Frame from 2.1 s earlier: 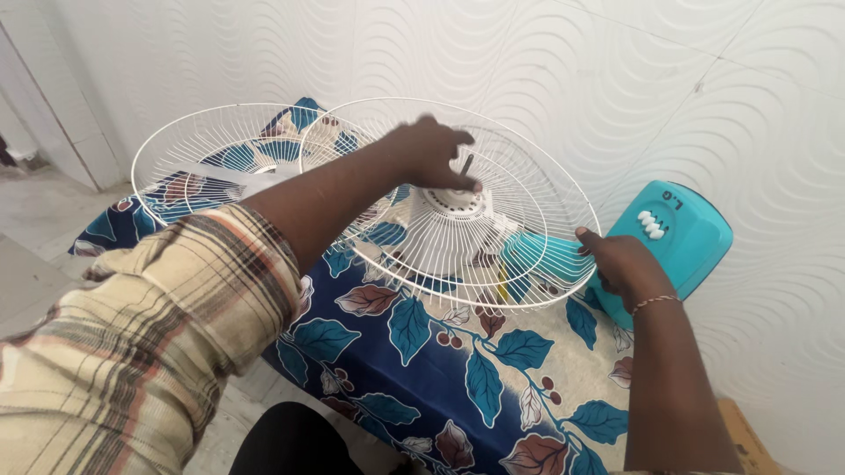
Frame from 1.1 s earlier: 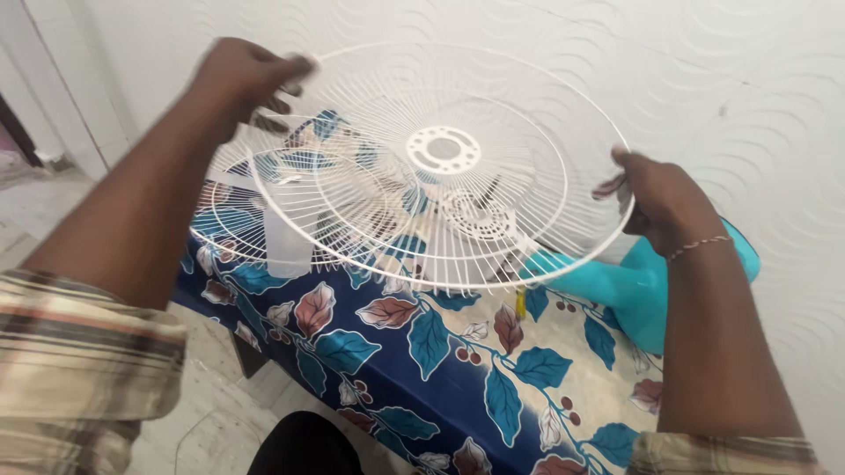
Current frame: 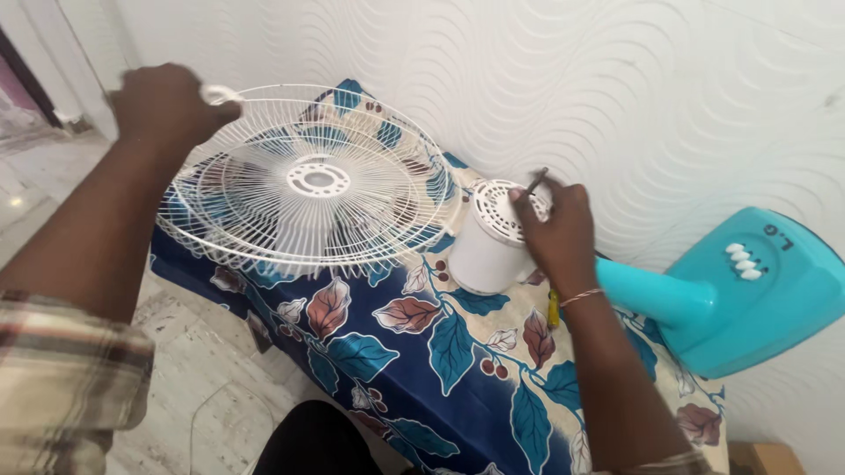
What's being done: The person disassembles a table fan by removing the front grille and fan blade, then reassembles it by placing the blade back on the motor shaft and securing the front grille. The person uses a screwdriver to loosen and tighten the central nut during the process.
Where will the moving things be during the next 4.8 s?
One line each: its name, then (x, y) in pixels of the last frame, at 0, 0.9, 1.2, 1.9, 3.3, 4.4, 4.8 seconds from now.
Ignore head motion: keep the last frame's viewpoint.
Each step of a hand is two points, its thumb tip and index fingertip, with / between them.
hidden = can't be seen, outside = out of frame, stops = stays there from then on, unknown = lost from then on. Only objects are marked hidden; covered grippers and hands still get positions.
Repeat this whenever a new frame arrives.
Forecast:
teal table fan body with white motor: (627, 288) (621, 317) (627, 317) (634, 314) (629, 311) (635, 316) (639, 320)
white plastic locking nut: (220, 95) (455, 297) (453, 294) (456, 285) (456, 284) (463, 291) (463, 292)
left hand: (244, 113)/(198, 98) (496, 297)/(464, 250) (492, 298)/(469, 251) (494, 292)/(473, 248) (495, 292)/(468, 250) (502, 296)/(493, 263) (500, 299)/(492, 264)
right hand: (515, 188)/(536, 170) (528, 313)/(534, 294) (581, 334)/(589, 315) (585, 320)/(580, 315) (510, 296)/(518, 290) (502, 297)/(512, 293) (534, 314)/(526, 312)

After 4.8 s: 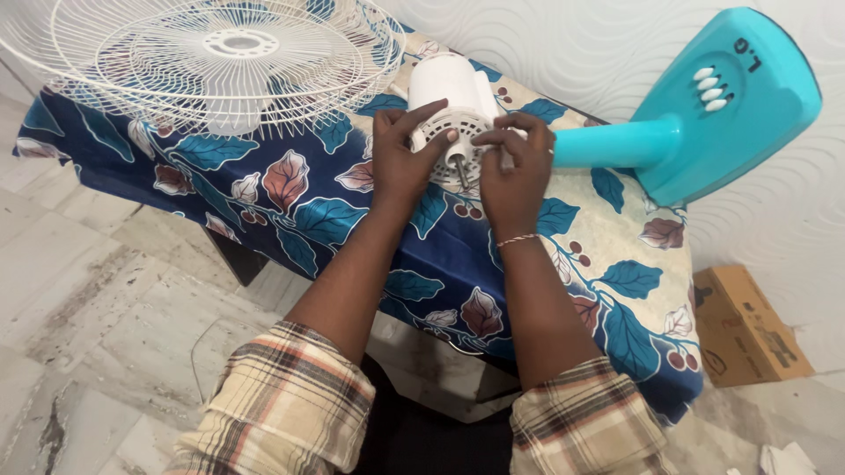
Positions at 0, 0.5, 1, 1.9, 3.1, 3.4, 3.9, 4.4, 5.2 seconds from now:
teal table fan body with white motor: (594, 146) (584, 144) (581, 148) (582, 148) (580, 149) (578, 148) (577, 153) stops
yellow-handled screwdriver: hidden hidden hidden (518, 180) (520, 193) (518, 182) (525, 159) (504, 162) (487, 191)
right hand: (490, 146)/(482, 143) (498, 187)/(504, 165) (498, 185)/(508, 169) (520, 176)/(531, 182) (531, 200)/(538, 227) (536, 202)/(527, 204) (513, 180)/(524, 171) (502, 182)/(500, 173) (483, 188)/(491, 183)

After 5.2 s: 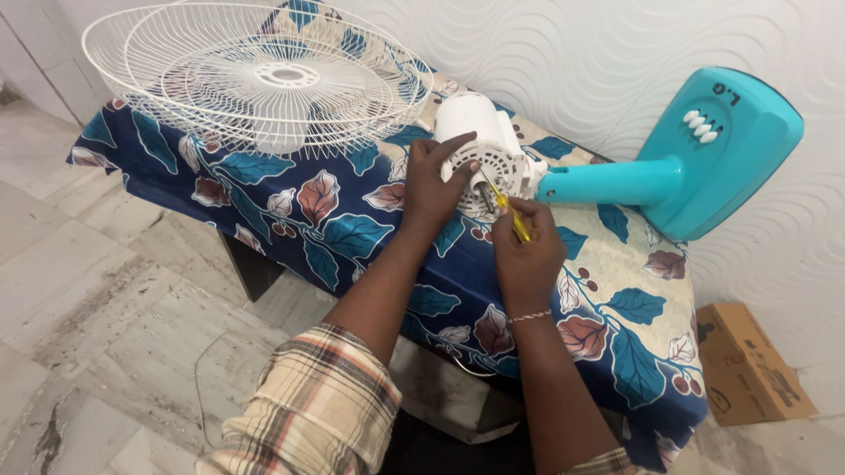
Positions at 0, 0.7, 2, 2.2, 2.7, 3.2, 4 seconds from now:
yellow-handled screwdriver: (508, 211) (507, 204) (504, 195) (499, 187) (498, 191) (495, 187) (492, 193)
right hand: (505, 208)/(512, 204) (505, 207)/(512, 204) (499, 197)/(509, 205) (505, 183)/(519, 197) (502, 196)/(512, 192) stops

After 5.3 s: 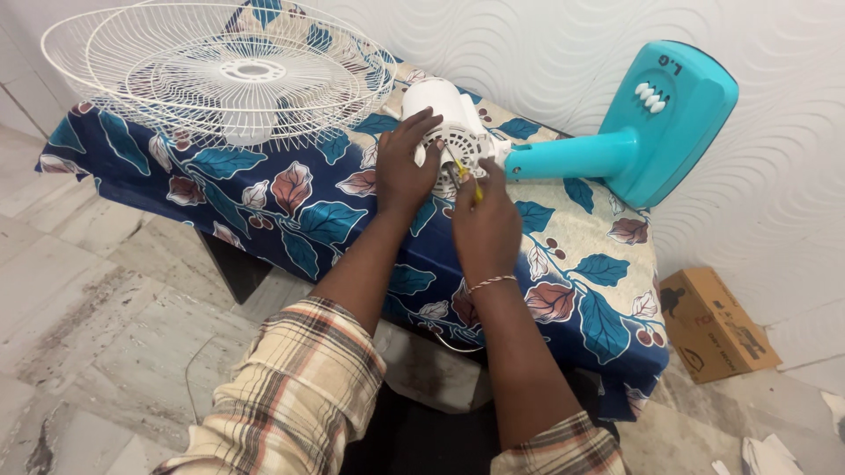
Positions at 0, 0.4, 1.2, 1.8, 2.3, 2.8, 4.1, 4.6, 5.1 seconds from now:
right hand: (466, 178)/(480, 169) (460, 193)/(480, 187) (463, 187)/(487, 182) (459, 196)/(496, 170) (456, 166)/(478, 176) (448, 197)/(477, 175) (462, 180)/(470, 179) (473, 194)/(482, 190) (465, 192)/(478, 191)

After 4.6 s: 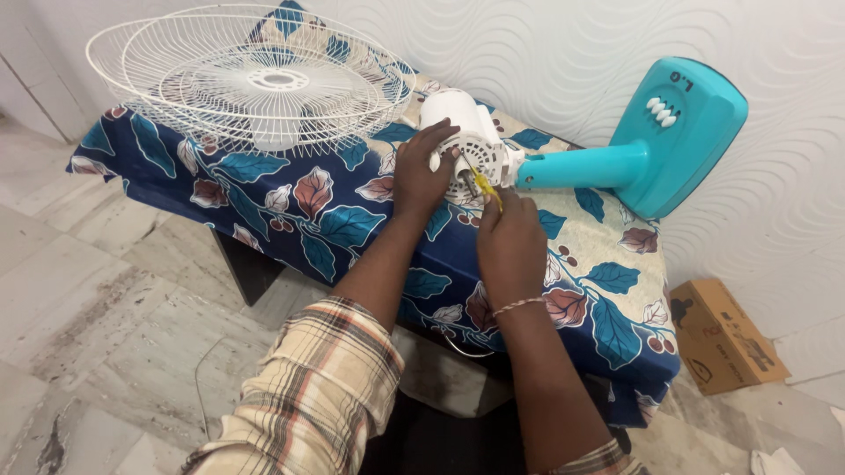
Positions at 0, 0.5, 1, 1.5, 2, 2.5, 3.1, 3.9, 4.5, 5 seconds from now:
yellow-handled screwdriver: (483, 183) (476, 182) (485, 187) (483, 187) (476, 186) (481, 184) (488, 187) (570, 196) (542, 219) (543, 209)
left hand: (456, 153)/(456, 130) (457, 155)/(456, 130) (460, 159)/(457, 130) (459, 159)/(456, 130) (460, 159)/(460, 129) (459, 157)/(457, 127) (460, 158)/(458, 129) (445, 152)/(442, 125) (441, 149)/(429, 128) (443, 148)/(423, 133)
right hand: (491, 197)/(499, 194) (483, 195)/(495, 195) (484, 199)/(498, 197) (481, 200)/(498, 194) (495, 184)/(484, 210) (485, 197)/(498, 193) (508, 192)/(488, 200) (574, 198)/(584, 197) (549, 228)/(556, 213) (506, 201)/(503, 166)

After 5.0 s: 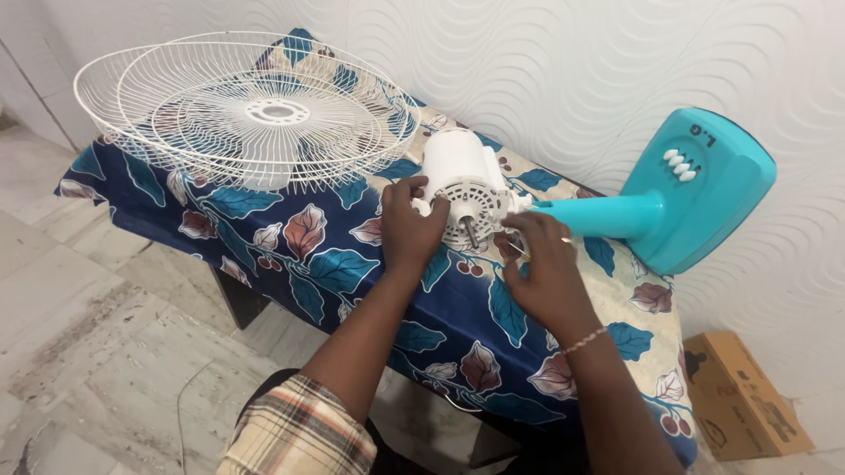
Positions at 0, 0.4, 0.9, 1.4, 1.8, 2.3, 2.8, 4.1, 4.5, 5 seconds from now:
teal table fan body with white motor: (584, 216) (580, 215) (588, 205) (618, 186) (619, 186) (601, 186) (593, 186) (608, 202) (604, 209) (600, 205)
white plastic locking nut: (420, 207) (410, 204) (427, 212) (451, 214) (458, 191) (443, 200) (443, 199) hidden hidden hidden
left hand: (442, 199)/(423, 182) (421, 189)/(424, 186) (452, 203)/(432, 165) (491, 230)/(443, 151) (505, 204)/(458, 141) (491, 199)/(438, 148) (498, 208)/(442, 142) (482, 130)/(466, 132) (478, 136)/(464, 136) (475, 135)/(465, 133)
right hand: (506, 262)/(505, 225) (480, 251)/(460, 231) (487, 206)/(475, 198) (523, 131)/(509, 129) (522, 117)/(512, 123) (506, 119)/(497, 125) (504, 118)/(495, 122) (528, 141)/(526, 150) (517, 149)/(514, 157) (512, 143)/(511, 154)

